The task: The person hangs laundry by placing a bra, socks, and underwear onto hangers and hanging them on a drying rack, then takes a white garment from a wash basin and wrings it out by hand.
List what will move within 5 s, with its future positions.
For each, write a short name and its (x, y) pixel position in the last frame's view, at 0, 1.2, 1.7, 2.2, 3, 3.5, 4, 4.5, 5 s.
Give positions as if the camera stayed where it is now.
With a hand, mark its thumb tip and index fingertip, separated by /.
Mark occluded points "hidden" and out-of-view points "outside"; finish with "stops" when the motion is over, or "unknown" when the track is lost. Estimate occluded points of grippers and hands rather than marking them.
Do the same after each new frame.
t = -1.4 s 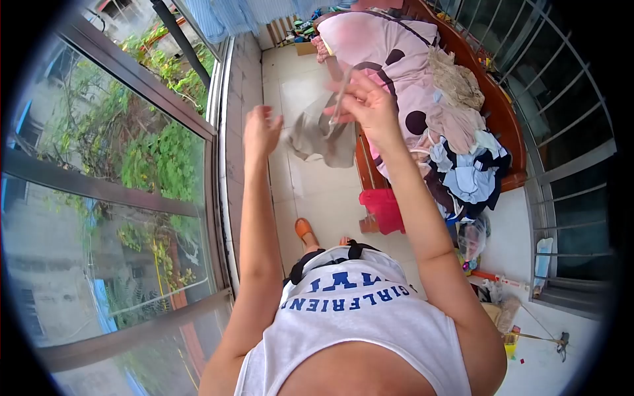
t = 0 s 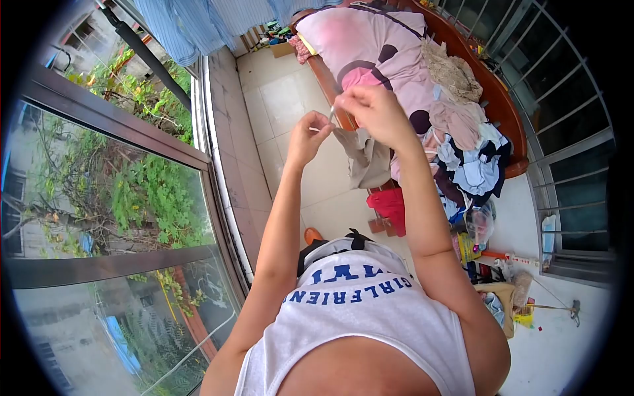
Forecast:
beige bra: (365, 156) (330, 139) (328, 142) (313, 77) (338, 84) (346, 115) (367, 120) (375, 114) (345, 115)
left hand: (333, 128)/(327, 125) (291, 144)/(287, 153) (253, 77)/(257, 67) (232, 23)/(242, 21) (341, 93)/(318, 65) (319, 75)/(331, 82) (323, 76)/(345, 84) (336, 80)/(347, 80) (319, 70)/(327, 71)
right hand: (345, 101)/(343, 107) (385, 125)/(381, 131) (386, 61)/(376, 48) (351, 18)/(345, 19) outside (368, 85)/(367, 96) (405, 97)/(386, 89) (418, 87)/(407, 82) (364, 126)/(357, 116)

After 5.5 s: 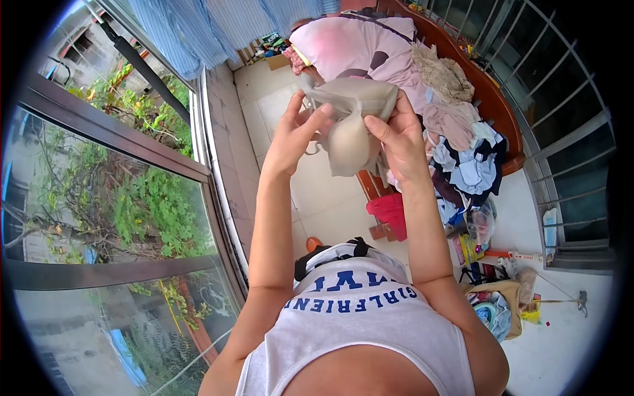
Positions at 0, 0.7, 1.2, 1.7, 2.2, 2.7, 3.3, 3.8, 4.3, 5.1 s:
beige bra: (351, 121) (367, 140) (366, 144) (356, 145) (334, 138) (319, 139) (294, 128) (291, 128) (301, 79) (292, 81)
left hand: (329, 110)/(310, 95) (343, 139)/(338, 125) (354, 135)/(334, 120) (330, 133)/(337, 127) (318, 136)/(318, 136) (302, 132)/(308, 127) (278, 127)/(282, 130) (287, 126)/(285, 116) (275, 72)/(287, 70) (243, 26)/(252, 26)
right hand: (371, 115)/(375, 91) (387, 99)/(401, 97) (369, 113)/(386, 103) (355, 116)/(371, 98) (351, 125)/(346, 101) (340, 118)/(335, 94) (309, 127)/(307, 91) (297, 113)/(306, 87) (315, 64)/(320, 47) (311, 85)/(305, 74)

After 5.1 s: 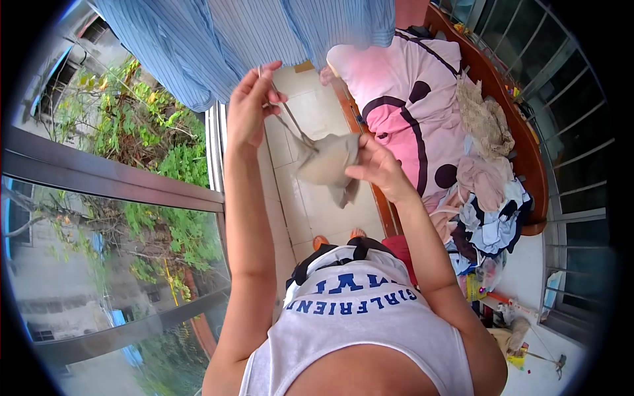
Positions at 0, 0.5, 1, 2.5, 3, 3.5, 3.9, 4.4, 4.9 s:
beige bra: (330, 163) (262, 130) (299, 152) (291, 145) (343, 138) (354, 150) (363, 139) (368, 139) (337, 135)
left hand: (267, 70)/(280, 67) (220, 43)/(238, 68) (171, 90)/(182, 101) (289, 121)/(292, 100) (323, 106)/(327, 112) (300, 156)/(303, 132) (286, 115)/(295, 115) (342, 154)/(340, 141) (278, 99)/(291, 97)
right hand: (352, 171)/(346, 147) (327, 135)/(337, 120) (341, 133)/(358, 127) (312, 64)/(287, 59) (348, 67)/(346, 33) (436, 14)/(394, 15) (431, 7)/(406, 9) outside outside/(396, 7)

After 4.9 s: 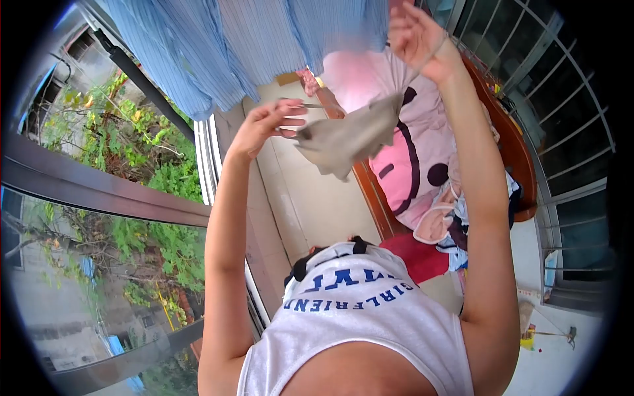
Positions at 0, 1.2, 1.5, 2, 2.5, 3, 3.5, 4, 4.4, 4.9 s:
beige bra: (349, 139) outside (411, 24) (308, 157) (299, 165) (305, 172) (323, 171) (321, 159) (318, 163) (295, 190)
blue wire hanger: hidden hidden hidden outside (323, 46) (302, 81) (295, 88) (259, 71) stops

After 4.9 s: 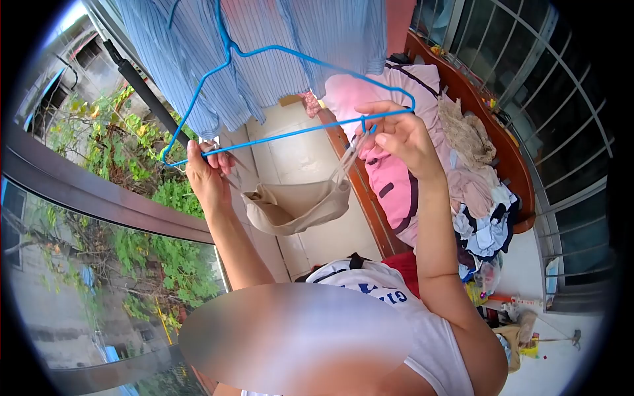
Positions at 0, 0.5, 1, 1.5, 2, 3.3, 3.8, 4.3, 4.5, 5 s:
beige bra: (297, 206) (299, 191) (315, 191) (295, 183) (304, 189) (291, 180) (239, 35) (163, 14) (161, 36) (262, 31)
blue wire hanger: (267, 94) (269, 97) (276, 80) (263, 77) (254, 85) (237, 62) hidden hidden hidden hidden
left hand: (187, 144)/(211, 163) (189, 139)/(212, 157) (245, 136)/(233, 145) (312, 103)/(328, 103) (300, 102)/(316, 101) (313, 81)/(328, 83) outside unknown
right hand: (385, 133)/(370, 110) (375, 100)/(364, 106) (388, 92)/(377, 91) (382, 105)/(380, 96) (349, 131)/(356, 134) (371, 55)/(362, 57) unknown

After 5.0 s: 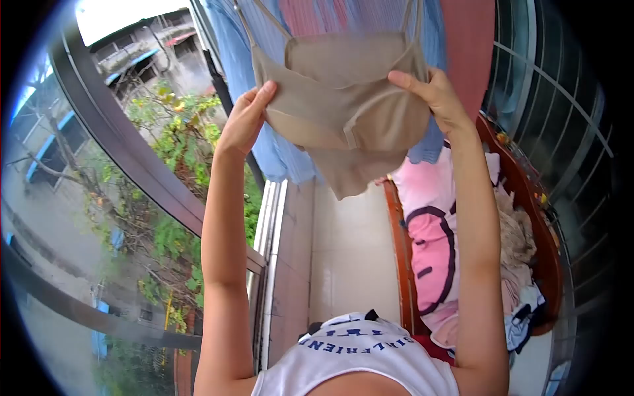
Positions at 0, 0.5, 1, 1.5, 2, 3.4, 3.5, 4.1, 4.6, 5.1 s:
beige bra: (345, 114) (364, 120) (336, 124) (337, 134) (338, 130) (329, 130) (332, 135) (328, 125) (344, 124) (331, 111)
left hand: (269, 84)/(283, 90) (289, 111)/(304, 90) (294, 91)/(308, 89) (273, 80)/(303, 90) (309, 101)/(314, 91) (276, 118)/(289, 106) (274, 121)/(289, 110) (282, 114)/(298, 107) (282, 103)/(294, 96) (311, 125)/(307, 101)
right hand: (393, 75)/(391, 71) (446, 64)/(457, 61) (345, 126)/(372, 110) (317, 114)/(329, 99) (309, 75)/(309, 72) (322, 31)/(303, 45) (313, 57)/(299, 69) (314, 45)/(308, 60) (308, 71)/(307, 77) (347, 100)/(364, 67)

